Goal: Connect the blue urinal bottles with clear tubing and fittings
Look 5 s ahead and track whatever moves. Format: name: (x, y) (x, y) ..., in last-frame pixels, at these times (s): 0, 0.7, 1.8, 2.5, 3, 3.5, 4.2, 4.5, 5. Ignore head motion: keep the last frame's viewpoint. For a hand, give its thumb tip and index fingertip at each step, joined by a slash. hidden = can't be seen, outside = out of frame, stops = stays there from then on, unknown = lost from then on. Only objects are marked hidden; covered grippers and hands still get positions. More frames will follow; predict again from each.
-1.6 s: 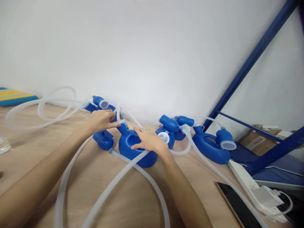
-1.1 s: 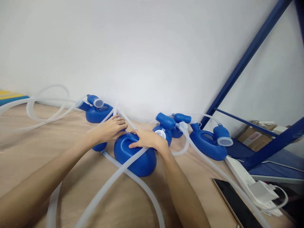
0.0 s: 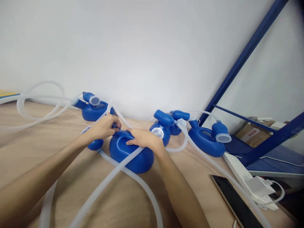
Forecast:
blue urinal bottle: (132, 153) (131, 152) (133, 154) (137, 158) (143, 167) (142, 163) (143, 160) stops
clear corrugated tube with cap fitting: (138, 179) (137, 180) (139, 181) (137, 183) (135, 196) (136, 192) stops
small white gasket ring: hidden hidden (110, 124) (111, 131) (119, 134) hidden hidden hidden hidden
left hand: (118, 128)/(119, 130) (116, 125)/(116, 119) (110, 116)/(110, 120) (107, 116)/(107, 112) (120, 133)/(120, 133) unknown
right hand: (126, 144)/(126, 135) (126, 145)/(124, 133) (128, 150)/(124, 131) (136, 152)/(134, 138) (142, 159)/(145, 149) (144, 157)/(142, 147) (143, 156)/(140, 142) (141, 156)/(139, 141) (136, 149)/(134, 140)

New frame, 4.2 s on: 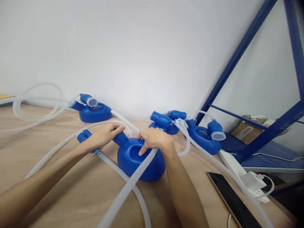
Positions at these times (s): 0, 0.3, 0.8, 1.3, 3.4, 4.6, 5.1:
blue urinal bottle: (141, 160) (140, 160) (140, 160) (146, 170) (150, 165) (147, 171) (147, 171)
blue funnel receiver with hook: (86, 138) (86, 138) (86, 138) (86, 138) hidden (91, 139) (100, 135)
clear corrugated tube with cap fitting: (134, 188) (134, 188) (134, 188) (134, 188) hidden (155, 194) (157, 190)
translucent lid with strap: hidden hidden hidden hidden hidden (64, 131) (80, 129)
left hand: (127, 126)/(119, 134) (127, 126)/(125, 132) (126, 129)/(113, 134) (136, 134)/(121, 141) unknown
right hand: (141, 155)/(138, 142) (139, 155)/(137, 141) (134, 149)/(132, 140) (144, 159)/(147, 145) (115, 166)/(112, 138) (93, 165)/(91, 122) (97, 151)/(101, 122)

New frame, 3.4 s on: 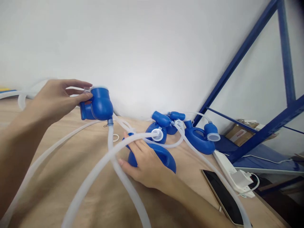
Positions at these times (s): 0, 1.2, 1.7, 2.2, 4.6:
blue funnel receiver with hook: hidden (101, 134) (107, 131) (109, 132) (128, 120)
clear corrugated tube with cap fitting: hidden (157, 183) (158, 182) (162, 181) (166, 188)
translucent lid with strap: hidden (78, 125) (90, 125) (93, 126) hidden
right hand: (121, 160)/(118, 135) (103, 157)/(100, 119) (106, 145)/(108, 119) (107, 139)/(110, 124) (120, 122)/(129, 122)

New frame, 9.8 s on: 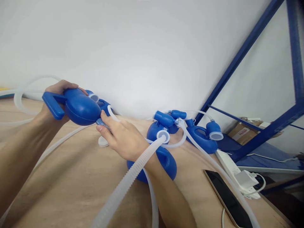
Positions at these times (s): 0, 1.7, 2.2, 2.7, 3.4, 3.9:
blue funnel receiver with hook: (78, 106) (80, 109) (81, 100) (88, 93) (79, 101) (57, 91)
clear corrugated tube with cap fitting: (152, 193) (151, 201) (150, 199) (156, 214) (129, 146) (118, 118)
left hand: (77, 87)/(75, 90) (86, 92)/(85, 95) (60, 62)/(83, 86) (85, 82)/(85, 78) (77, 81)/(79, 85) (61, 69)/(59, 71)
right hand: (95, 125)/(97, 112) (101, 137)/(95, 113) (115, 124)/(105, 107) (111, 113)/(112, 106) (87, 131)/(88, 111) (116, 121)/(114, 106)

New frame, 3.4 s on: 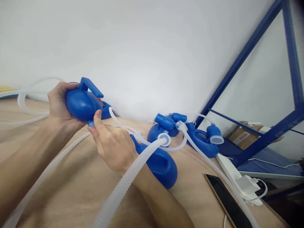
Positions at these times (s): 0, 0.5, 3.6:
blue urinal bottle: (157, 166) (157, 166) (167, 174)
blue funnel receiver with hook: (83, 103) (62, 92) (157, 169)
clear corrugated tube with cap fitting: (133, 150) (122, 121) (134, 176)
left hand: (82, 83)/(84, 87) (67, 72)/(64, 73) (141, 173)/(171, 169)
right hand: (89, 133)/(91, 112) (118, 123)/(117, 108) (161, 167)/(153, 129)

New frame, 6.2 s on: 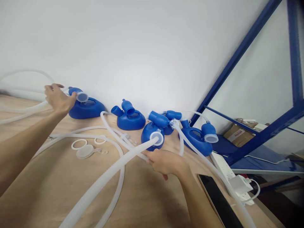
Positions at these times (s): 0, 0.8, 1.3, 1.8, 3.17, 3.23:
blue urinal bottle with attached receiver: (86, 108) (75, 105) (84, 118) (111, 153) (109, 156) (109, 155)
looped clear corrugated tube: (24, 101) (8, 90) outside (52, 102) (66, 104) (66, 104)
left hand: (80, 91)/(63, 88) (62, 90)/(55, 90) (65, 90)/(62, 89) (99, 117)/(101, 117) unknown

